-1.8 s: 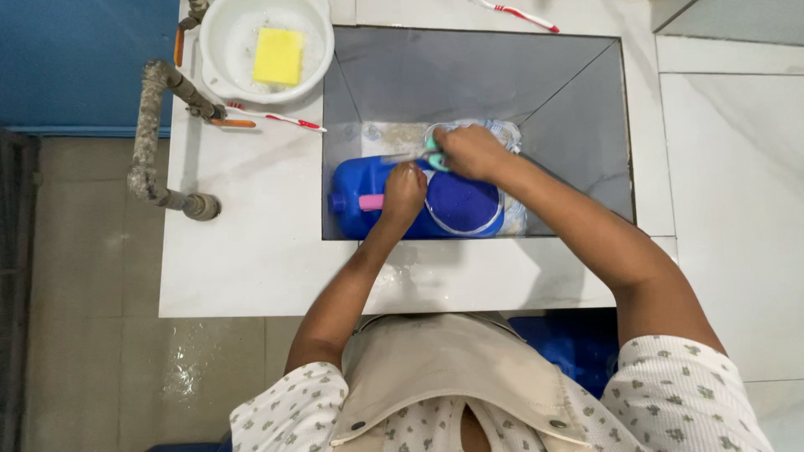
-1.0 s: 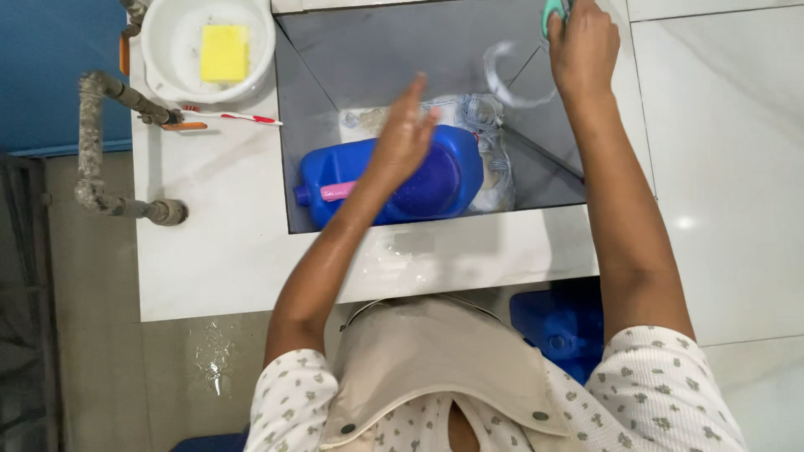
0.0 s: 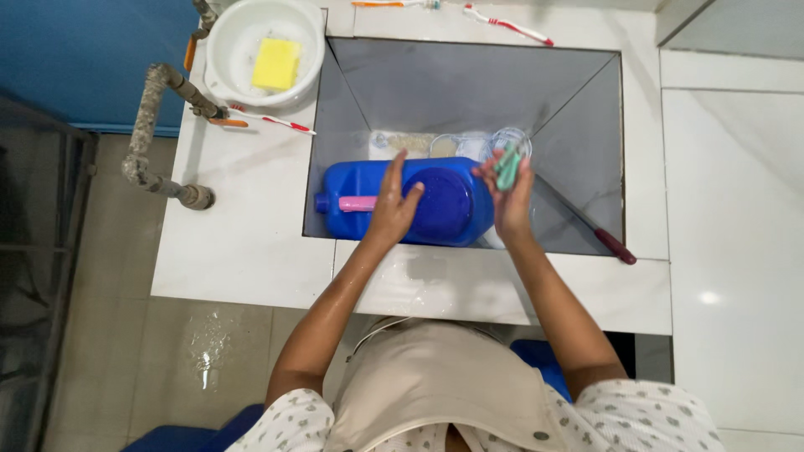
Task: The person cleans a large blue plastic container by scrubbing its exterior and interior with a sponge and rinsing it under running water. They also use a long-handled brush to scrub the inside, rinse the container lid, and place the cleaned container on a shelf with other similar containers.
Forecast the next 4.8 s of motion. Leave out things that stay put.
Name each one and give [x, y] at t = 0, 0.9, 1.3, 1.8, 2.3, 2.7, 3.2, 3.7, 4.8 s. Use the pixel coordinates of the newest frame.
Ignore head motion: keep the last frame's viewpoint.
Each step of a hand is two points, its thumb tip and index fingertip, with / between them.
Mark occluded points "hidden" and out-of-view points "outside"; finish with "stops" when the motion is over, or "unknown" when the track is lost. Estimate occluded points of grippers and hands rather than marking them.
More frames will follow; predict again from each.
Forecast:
round blue lid: [440, 202] [412, 200] [349, 166] [301, 160] [212, 155] [142, 147] [195, 148] [321, 130] [295, 142]
green-handled scissors: [509, 163] [457, 125] [449, 128] [388, 221] [342, 178] [291, 179] [278, 195] stops
yellow sponge: [275, 64] [275, 64] [275, 64] [275, 64] [275, 64] [275, 64] [276, 50] [291, 114] [363, 107]
left hand: [423, 180]/[404, 144] [391, 212]/[395, 154] [325, 180]/[333, 147] [285, 189]/[292, 132] [206, 195]/[220, 131] [157, 190]/[162, 139] [224, 177]/[232, 146] [289, 119]/[324, 107] [325, 167]/[327, 148]
right hand: [529, 162]/[495, 153] [446, 132]/[430, 135] [445, 149]/[430, 141] [393, 214]/[406, 214] [336, 191]/[352, 192] [286, 180]/[307, 179] [247, 80]/[258, 43] [301, 131]/[293, 100] [367, 112]/[369, 102]

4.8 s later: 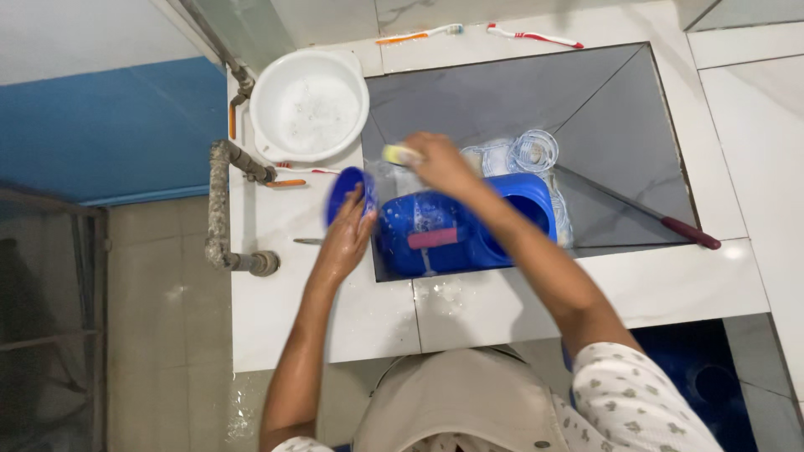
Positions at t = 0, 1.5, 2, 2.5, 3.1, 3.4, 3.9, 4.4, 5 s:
large blue plastic container: [465, 226] [507, 161] [485, 162] [488, 157] [438, 184] [428, 196] [424, 193] [422, 195] [453, 199]
round blue lid: [349, 201] [320, 201] stops
yellow sponge: [402, 154] [563, 75] [516, 129] [501, 150] [451, 183] [433, 157] [472, 150] [484, 144] [498, 160]
left hand: [371, 217]/[367, 197] [503, 161]/[480, 162] [488, 152]/[464, 157] [485, 153]/[466, 155] [384, 175]/[377, 187] [371, 191]/[365, 205] [368, 183]/[363, 203] [364, 184]/[357, 201] [406, 181]/[399, 202]
right hand: [404, 158]/[403, 148] [558, 56]/[548, 61] [504, 148]/[509, 124] [488, 183]/[482, 168] [450, 216]/[439, 201] [430, 177]/[428, 157] [464, 161]/[469, 151] [473, 157]/[474, 157] [479, 166]/[486, 151]

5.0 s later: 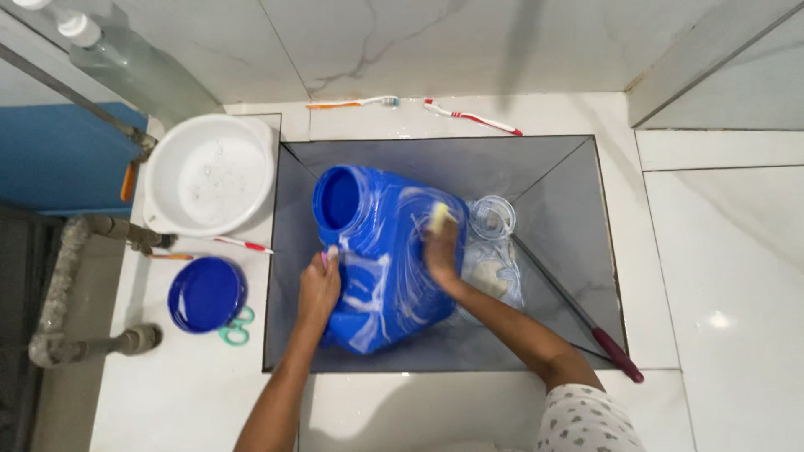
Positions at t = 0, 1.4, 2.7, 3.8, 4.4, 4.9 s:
large blue plastic container: [389, 257] [414, 231] [405, 254] [405, 225] [408, 238] [411, 237]
yellow sponge: [441, 217] [417, 138] [456, 176] [401, 219] [449, 155] [471, 154]
left hand: [334, 242]/[330, 259] [380, 212]/[368, 179] [357, 220]/[342, 203] [385, 184]/[364, 160] [405, 229]/[369, 217] [380, 234]/[370, 224]
right hand: [424, 219]/[432, 202] [410, 160]/[418, 137] [456, 181]/[461, 176] [410, 242]/[395, 217] [453, 164]/[446, 146] [453, 172]/[474, 151]

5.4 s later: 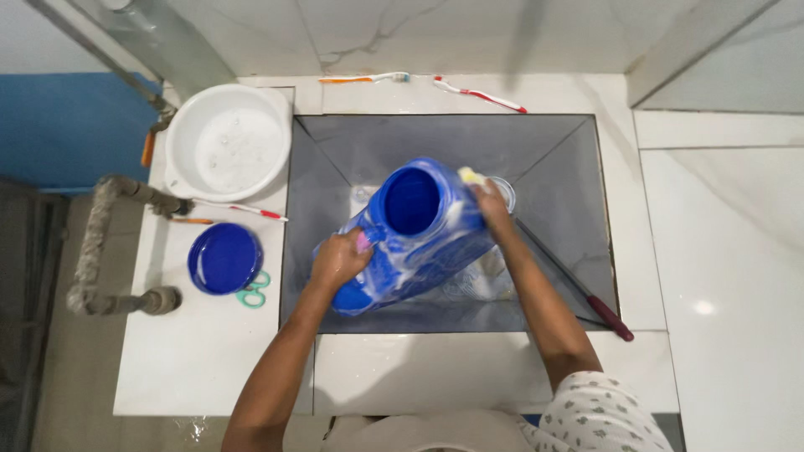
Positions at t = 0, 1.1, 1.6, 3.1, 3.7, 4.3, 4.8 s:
large blue plastic container: [408, 236] [382, 257] [397, 244] [452, 231] [418, 225] [434, 219] [434, 220]
yellow sponge: [472, 178] [363, 201] [407, 185] [493, 214] [449, 198] [460, 182] [440, 137]
orange valve lever: [148, 148] [148, 148] [148, 148] [148, 148] [149, 167] [111, 169] [111, 169]
left hand: [371, 249]/[362, 232] [323, 250]/[317, 261] [357, 238]/[350, 235] [449, 218]/[445, 213] [195, 142]/[195, 151] [265, 109]/[238, 104] [433, 191]/[425, 191]
right hand: [468, 180]/[465, 173] [395, 199]/[400, 193] [399, 207]/[414, 186] [474, 241]/[500, 223] [442, 223]/[451, 208] [453, 203]/[459, 192] [423, 94]/[419, 111]

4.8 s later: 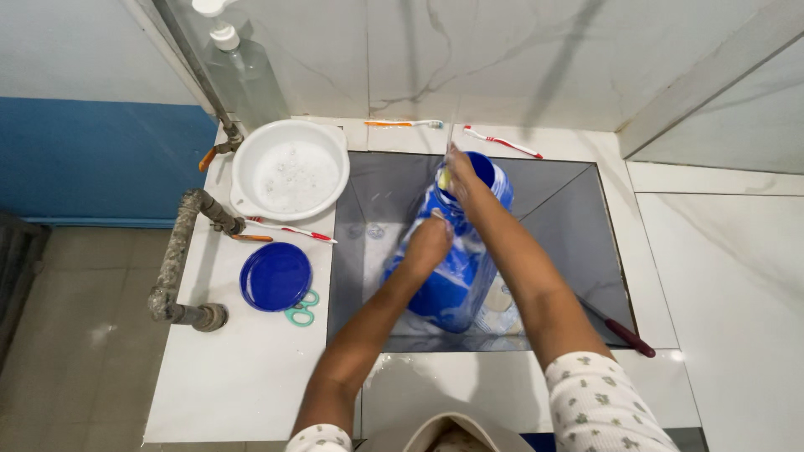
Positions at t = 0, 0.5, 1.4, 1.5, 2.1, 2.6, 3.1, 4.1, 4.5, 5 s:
large blue plastic container: [450, 249] [445, 254] [446, 248] [442, 250] [440, 247] [436, 244] [434, 248] [464, 227] [454, 227] [450, 231]
yellow sponge: [445, 180] [426, 188] [439, 180] [431, 186] [436, 155] [312, 159] [284, 186] stops
left hand: [450, 222]/[441, 222] [436, 227]/[427, 226] [439, 228]/[427, 226] [432, 223]/[421, 223] [420, 217]/[410, 217] [426, 212]/[416, 210] [407, 220]/[401, 233] [462, 194]/[456, 172] [440, 182]/[441, 170] [425, 206]/[405, 206]
right hand: [439, 139]/[430, 155] [411, 149]/[414, 161] [428, 157]/[428, 167] [419, 178]/[423, 181] [435, 143]/[429, 154] [336, 167]/[316, 153] [439, 144]/[433, 155] [433, 131]/[425, 140] [432, 137]/[431, 150] [463, 135]/[460, 144]

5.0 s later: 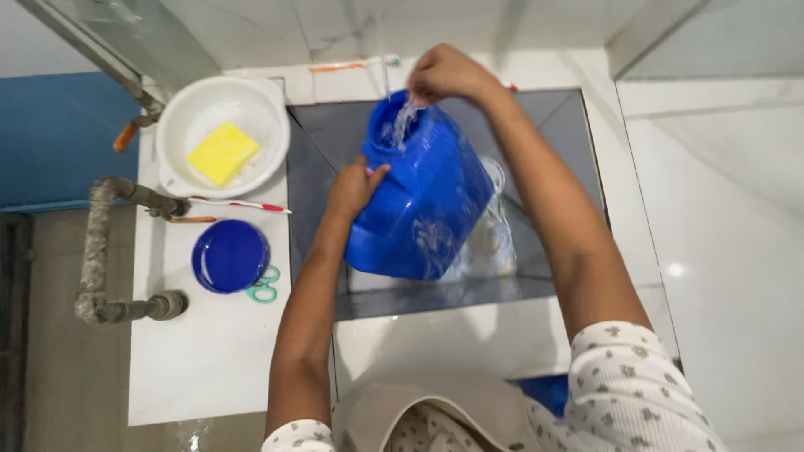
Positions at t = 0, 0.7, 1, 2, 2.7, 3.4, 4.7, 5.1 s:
large blue plastic container: [418, 191] [422, 196] [421, 196] [418, 204] [434, 207] [429, 223] stops
long-handled brush with maroon grip: hidden [552, 227] [623, 184] [677, 155] [536, 175] [521, 263] [488, 269] [513, 249]
left hand: [389, 166]/[368, 167] [391, 161]/[370, 164] [392, 165]/[372, 168] [398, 166]/[377, 168] [447, 213]/[425, 194] [437, 241]/[416, 219] [432, 233]/[410, 212] [427, 240]/[405, 217]
right hand: [424, 81]/[423, 92] [552, 221]/[556, 214] [620, 184]/[626, 182] [741, 199]/[735, 186] [569, 161]/[568, 158] [522, 243]/[529, 264] [481, 261]/[501, 277] [523, 230]/[531, 253]

